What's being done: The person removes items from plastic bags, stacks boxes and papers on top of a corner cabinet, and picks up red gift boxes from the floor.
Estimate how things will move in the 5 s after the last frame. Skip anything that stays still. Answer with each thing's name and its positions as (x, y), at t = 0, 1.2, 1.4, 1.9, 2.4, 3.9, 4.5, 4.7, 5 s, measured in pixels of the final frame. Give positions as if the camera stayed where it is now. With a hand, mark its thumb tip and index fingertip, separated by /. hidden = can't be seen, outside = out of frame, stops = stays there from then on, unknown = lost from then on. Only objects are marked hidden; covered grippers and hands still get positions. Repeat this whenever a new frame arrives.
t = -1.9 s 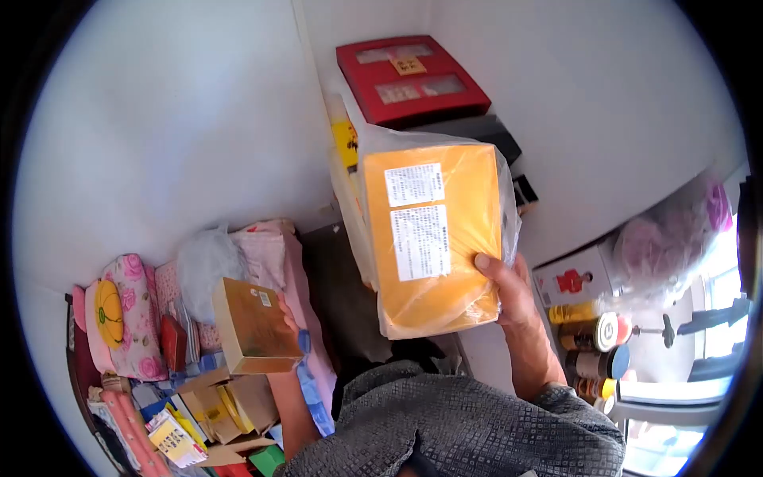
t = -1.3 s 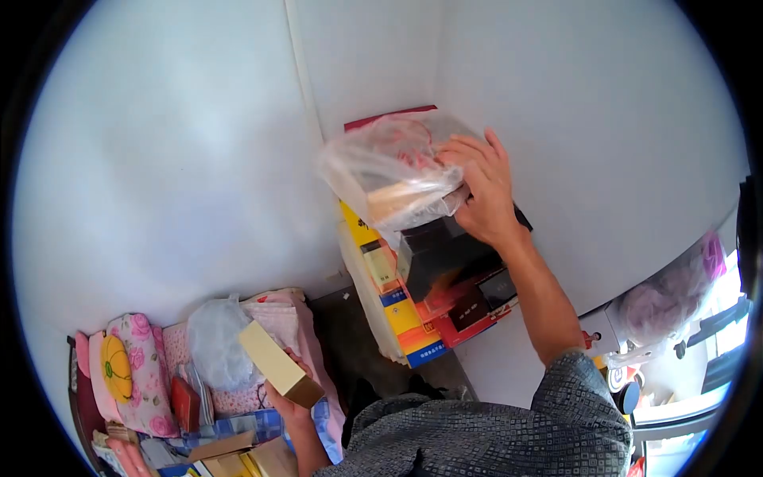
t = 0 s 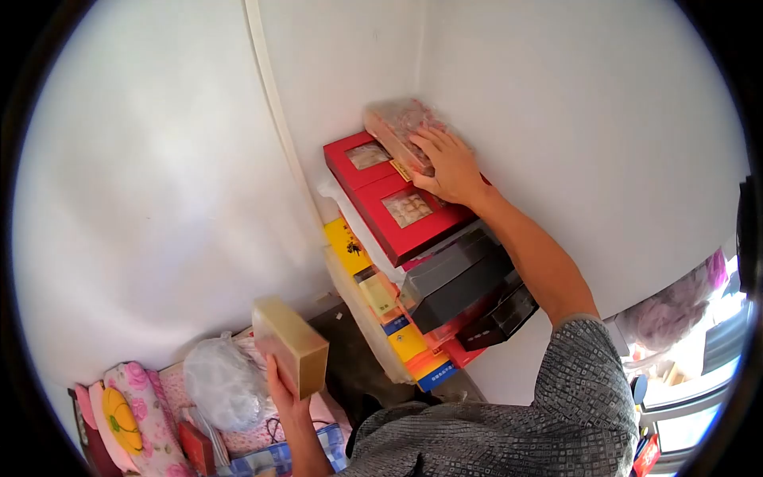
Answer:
small gold box: (290, 346) (416, 110) stops
orange box in clear plastic bag: (408, 135) (422, 152) stops
left hand: (268, 357)/(279, 342) (435, 133)/(396, 117) (438, 133)/(393, 109) (437, 133)/(389, 106) (443, 158)/(392, 127) outside outside outside outside
right hand: (415, 174)/(416, 137) (506, 274)/(516, 250) (503, 272)/(511, 252) (504, 273)/(509, 256) unknown

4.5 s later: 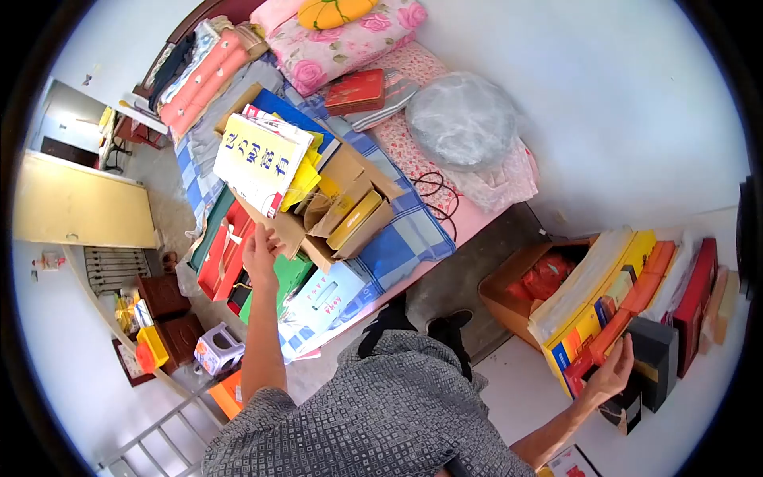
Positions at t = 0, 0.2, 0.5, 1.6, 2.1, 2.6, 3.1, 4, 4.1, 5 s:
flat blue box: (292, 119) (292, 119) (287, 119) (308, 107) (540, 239) (594, 329) (666, 381) (676, 371) stops
folded white and yellow printed paper bags: (259, 160) (268, 145) (252, 143) (267, 153) (462, 233) (471, 185) (513, 218) (584, 253) (593, 262) (564, 276)
yellow plastic bag: (303, 176) (313, 175) (287, 165) (325, 180) (459, 336) (487, 277) (515, 296) (556, 333) (557, 345) (581, 294)
left hand: (260, 226)/(268, 228) (270, 196)/(285, 192) (267, 172)/(278, 172) (276, 188)/(281, 174) (444, 291)/(448, 256) (462, 247)/(466, 221) (508, 272)/(515, 255) (573, 292)/(577, 260) (579, 300)/(584, 267) (574, 259)/(589, 273)
right hand: (620, 345)/(629, 337) (593, 342)/(602, 335) (576, 341)/(587, 335) (557, 353)/(562, 344) (524, 343)/(527, 315) (591, 413)/(589, 386) (655, 444)/(654, 428) (658, 395)/(672, 406) (658, 404)/(672, 414) (561, 369)/(602, 341)

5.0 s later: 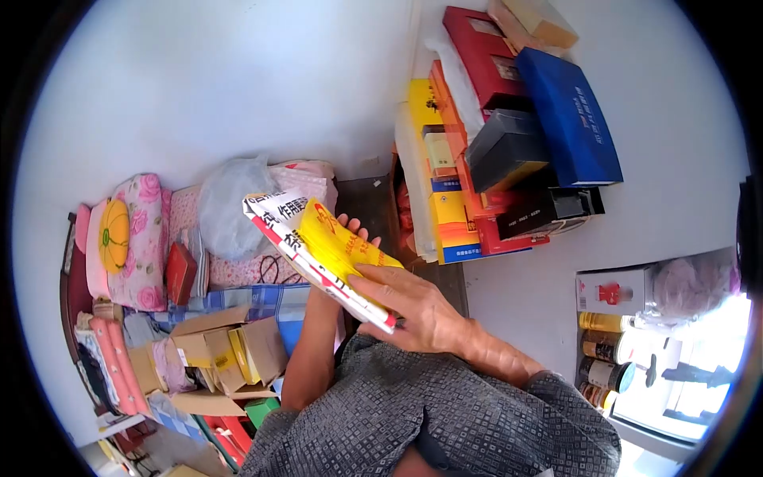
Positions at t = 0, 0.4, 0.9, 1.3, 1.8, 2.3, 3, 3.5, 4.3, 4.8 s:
folded white and yellow printed paper bags: (312, 260) (300, 266) (398, 223) (528, 154) (590, 96) (581, 89) (580, 95) (653, 98) (583, 113) (543, 92)
yellow plastic bag: (342, 248) (351, 260) (454, 256) (611, 209) (603, 177) (596, 153) (601, 167) (713, 171) (598, 112) (614, 121)
left hand: (320, 230)/(342, 219) (311, 237)/(339, 219) (382, 240)/(376, 227) (483, 172)/(475, 136) (568, 110)/(551, 96) (563, 95)/(553, 93) (545, 89)/(547, 77) (606, 98)/(609, 89) (556, 87)/(558, 97) (513, 66)/(524, 72)
right hand: (372, 326)/(356, 279) (400, 309)/(388, 266) (445, 258)/(446, 227) (581, 200)/(595, 166) (602, 150)/(620, 127) (578, 147)/(592, 128) (640, 196)/(623, 184) (658, 160)/(671, 148) (593, 175)/(596, 144) (620, 180)/(624, 160)

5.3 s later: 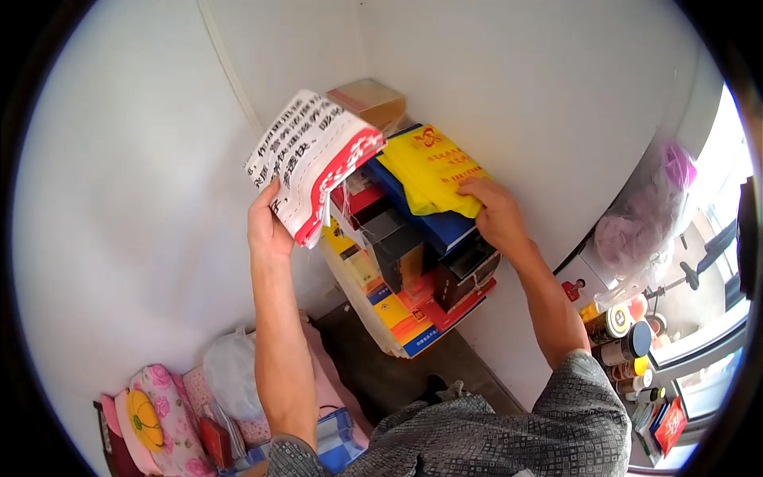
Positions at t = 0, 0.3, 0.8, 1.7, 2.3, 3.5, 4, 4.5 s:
folded white and yellow printed paper bags: (312, 161) (389, 137) (413, 157) (416, 180) (415, 177) (407, 153) (395, 167) (395, 167)
yellow plastic bag: (432, 171) (445, 183) (448, 198) stops
left hand: (277, 179)/(288, 167) (353, 140)/(355, 128) (378, 161)/(377, 156) (303, 218)/(343, 201) (393, 179)/(387, 176) (381, 154)/(380, 151) (344, 291)/(333, 281) outside
right hand: (482, 202)/(467, 188) (468, 193)/(456, 170) (490, 213)/(494, 188) (446, 137)/(430, 127) (460, 198)/(466, 172) (462, 191)/(467, 185) (473, 228)/(476, 215) (361, 341)/(357, 338)

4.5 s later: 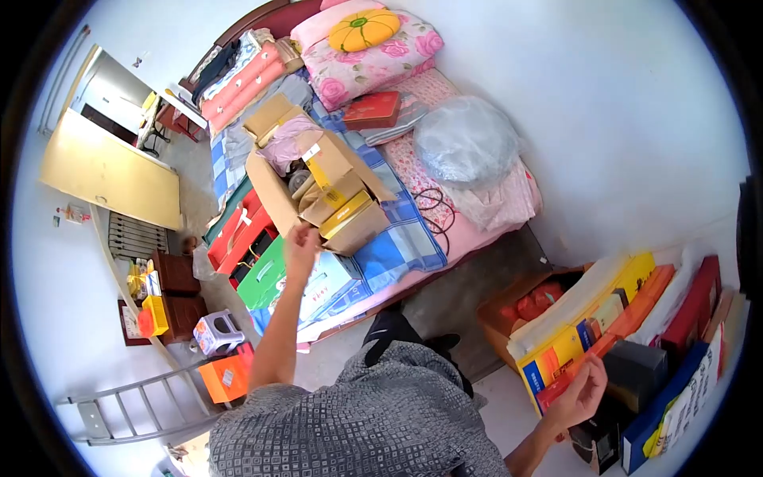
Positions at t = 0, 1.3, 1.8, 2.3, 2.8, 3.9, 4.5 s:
pink cloth: (286, 141) (211, 150) (241, 178) stops
left hand: (315, 231)/(310, 225) (204, 132)/(203, 136) (271, 153)/(262, 148) (260, 181)/(259, 184) (303, 341)/(297, 340) (257, 409)/(259, 411) (282, 441)/(286, 442)
right hand: (586, 370)/(589, 364) (433, 264)/(435, 257) (434, 287)/(439, 281) (435, 309)/(439, 304) (457, 316)/(458, 311) (302, 364)/(307, 361) (260, 350)/(262, 347)

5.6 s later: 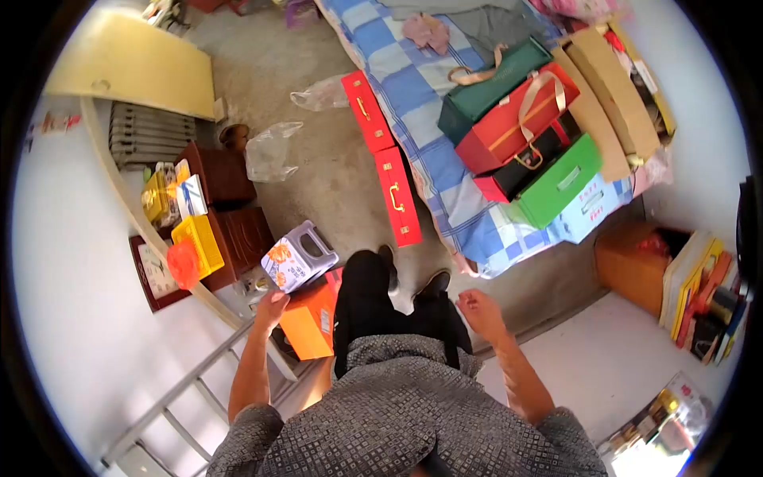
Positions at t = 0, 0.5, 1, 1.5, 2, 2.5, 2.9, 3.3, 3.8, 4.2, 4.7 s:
red case with gold handle: (397, 197) (397, 197) (397, 197) (396, 195) (396, 198) (395, 199) (394, 204) (392, 229) (397, 256) (405, 253) (407, 249)
left hand: (286, 298)/(283, 295) (324, 156)/(325, 151) (348, 182)/(348, 179) (334, 223)/(335, 217) (336, 224)/(335, 221) (337, 225)/(337, 221) (337, 224)/(337, 220) (339, 226)/(338, 223) (343, 229)/(344, 225) (343, 236)/(344, 230) (390, 217)/(390, 208)
right hand: (458, 303)/(462, 299) (395, 235)/(400, 237) (383, 209)/(397, 205) (387, 203)/(396, 200) (389, 200)/(395, 201) (389, 199)/(395, 201) (387, 204)/(393, 210) (384, 231)/(387, 239) (389, 256)/(389, 257) (403, 257)/(402, 257) (411, 255)/(410, 253)

